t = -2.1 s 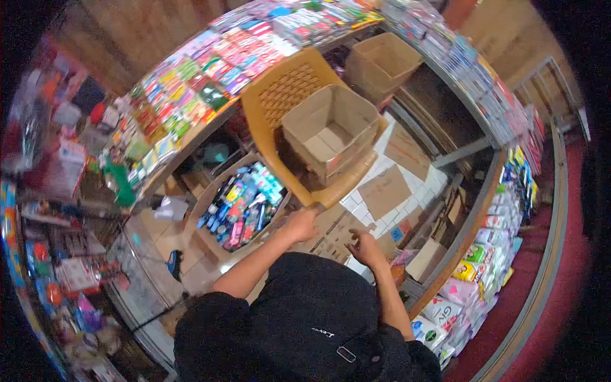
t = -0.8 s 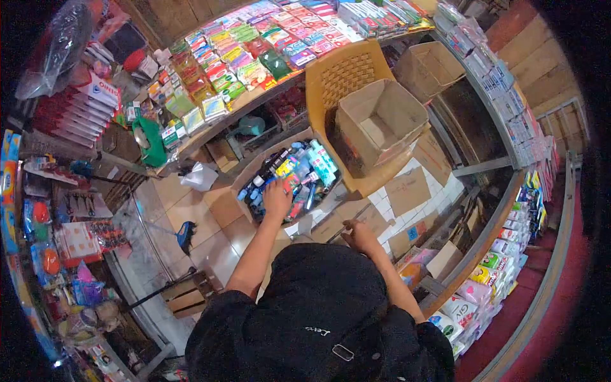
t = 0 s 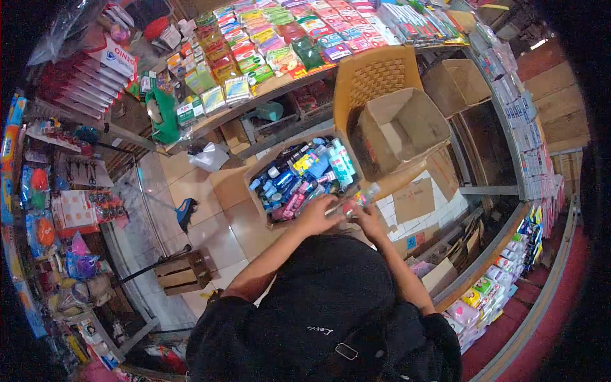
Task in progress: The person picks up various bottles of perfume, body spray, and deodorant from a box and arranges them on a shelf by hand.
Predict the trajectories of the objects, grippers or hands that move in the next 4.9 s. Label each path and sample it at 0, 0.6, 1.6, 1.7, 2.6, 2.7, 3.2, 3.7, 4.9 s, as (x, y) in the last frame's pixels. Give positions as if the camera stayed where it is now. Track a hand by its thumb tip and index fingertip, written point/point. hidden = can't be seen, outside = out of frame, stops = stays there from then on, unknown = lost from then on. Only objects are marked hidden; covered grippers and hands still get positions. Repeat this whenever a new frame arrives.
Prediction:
clear bottle with red and green label: (355, 202) (370, 206) (377, 193) (381, 193) (396, 203) (395, 202) (396, 203) (433, 231) (511, 341)
clear bottle with blue and yellow label: (302, 164) hidden (357, 190) (366, 194) (382, 203) (381, 202) (381, 200) (405, 211) (499, 300)
left hand: (339, 216)/(336, 199) (303, 172)/(301, 162) (353, 207)/(348, 201) (362, 213)/(357, 201) (312, 179)/(305, 175) (314, 186)/(306, 182) (377, 198)/(372, 197) (418, 211)/(415, 214) (494, 310)/(497, 305)
right hand: (353, 203)/(351, 204) (363, 209)/(359, 213) (360, 201)/(360, 198) (363, 200)/(363, 197) (379, 213)/(380, 206) (378, 211)/(379, 205) (377, 209)/(378, 205) (435, 226)/(425, 224) (504, 345)/(504, 344)

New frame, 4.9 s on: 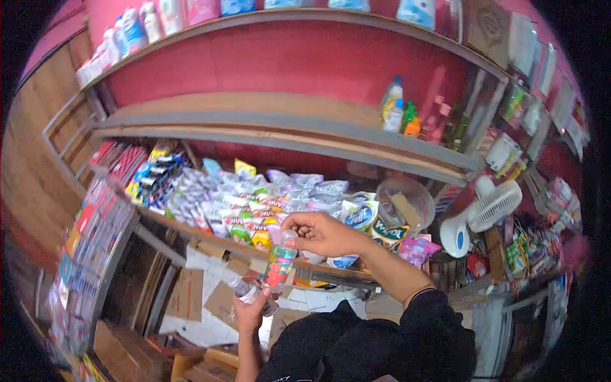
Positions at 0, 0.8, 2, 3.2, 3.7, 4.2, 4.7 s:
clear bottle with red and green label: (280, 262) (375, 105) (371, 110) stops
clear bottle with blue and yellow label: (250, 293) (248, 254) (257, 243) (314, 181) (317, 167) (369, 64) (372, 94)
left hand: (266, 290)/(254, 283) (256, 245)/(255, 245) (265, 234)/(264, 235) (309, 181)/(329, 178) (313, 189)/(307, 172) (290, 222)/(290, 218) (299, 227)/(297, 222)
right hand: (290, 244)/(286, 236) (377, 92)/(380, 85) (373, 97)/(374, 90) (326, 159)/(312, 153) (332, 143)/(327, 139) (382, 59)/(383, 52) (375, 88)/(376, 82)

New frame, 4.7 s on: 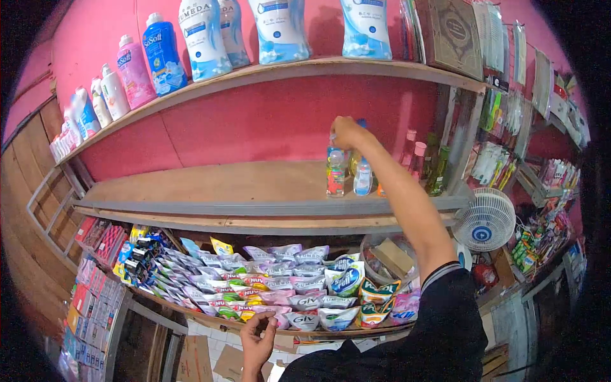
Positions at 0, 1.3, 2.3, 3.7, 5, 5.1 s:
left hand: (275, 321)/(273, 315) (294, 340)/(287, 334) outside outside outside outside
right hand: (336, 143)/(336, 136) (254, 280)/(236, 250) outside outside outside outside

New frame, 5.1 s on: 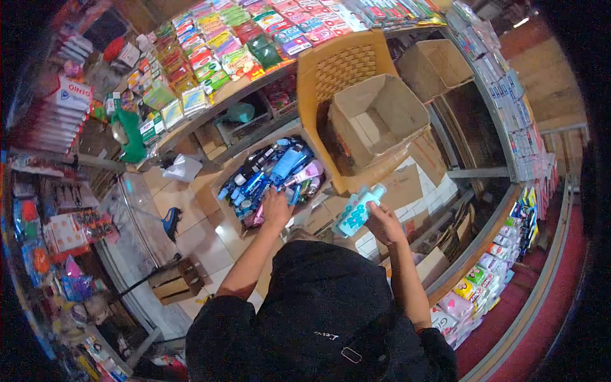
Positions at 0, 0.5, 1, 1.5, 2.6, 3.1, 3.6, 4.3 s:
teal floral bottle: (361, 213) (398, 221) (461, 263) (487, 349) outside outside outside outside
teal floral bottle: (349, 210) (380, 215) (442, 241) (476, 294) (485, 319) (484, 321) (484, 322) (501, 361)
clear bottle with red and green label: hidden (326, 189) (448, 251) (488, 303) (500, 316) (498, 318) (498, 319) (505, 350)
left hand: (291, 206)/(281, 195) (333, 180)/(329, 177) (452, 262)/(446, 258) (484, 313)/(483, 309) (493, 324)/(492, 323) (491, 327)/(490, 326) (491, 328)/(490, 327) (500, 357)/(499, 356)
right hand: (372, 204)/(361, 200) (414, 218)/(402, 211) (474, 267)/(468, 258) (490, 352)/(493, 346) outside outside outside (512, 373)/(509, 371)

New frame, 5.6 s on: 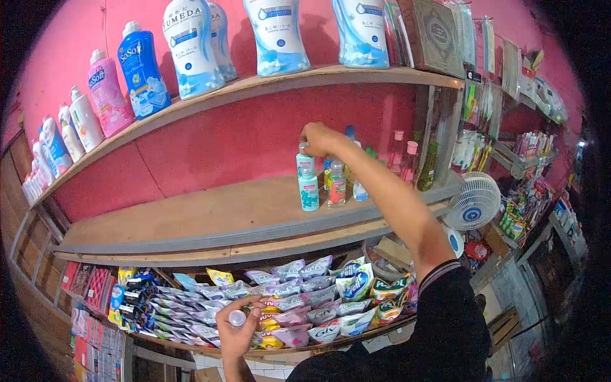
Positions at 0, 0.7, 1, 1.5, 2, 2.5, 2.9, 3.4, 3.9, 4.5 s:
clear bottle with red and green label: (241, 320) (242, 277) (242, 253) (256, 177) (276, 155) (304, 125) (317, 150) (318, 165) stops
left hand: (259, 309)/(258, 301) (227, 256)/(242, 254) (246, 219)/(247, 222) (285, 179)/(246, 148) (288, 174)/(264, 138) (257, 194)/(246, 179) (261, 211)/(252, 198) (266, 218)/(259, 203) (271, 219)/(262, 203) (272, 219)/(264, 204)
right hand: (305, 153)/(305, 144) (308, 158)/(307, 153) (309, 159)/(305, 151) (291, 138)/(288, 136) (284, 148)/(278, 140) (321, 117)/(321, 112) (322, 138)/(324, 138) (314, 152)/(319, 147) stops

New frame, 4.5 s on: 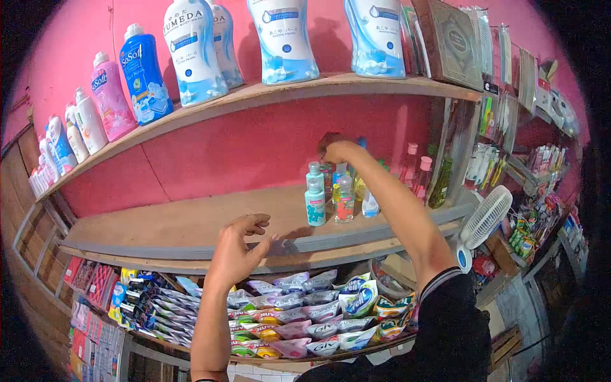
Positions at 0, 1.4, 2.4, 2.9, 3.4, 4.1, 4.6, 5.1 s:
left hand: (273, 238)/(265, 222) outside outside unknown
right hand: (323, 162)/(330, 160) outside outside outside outside unknown

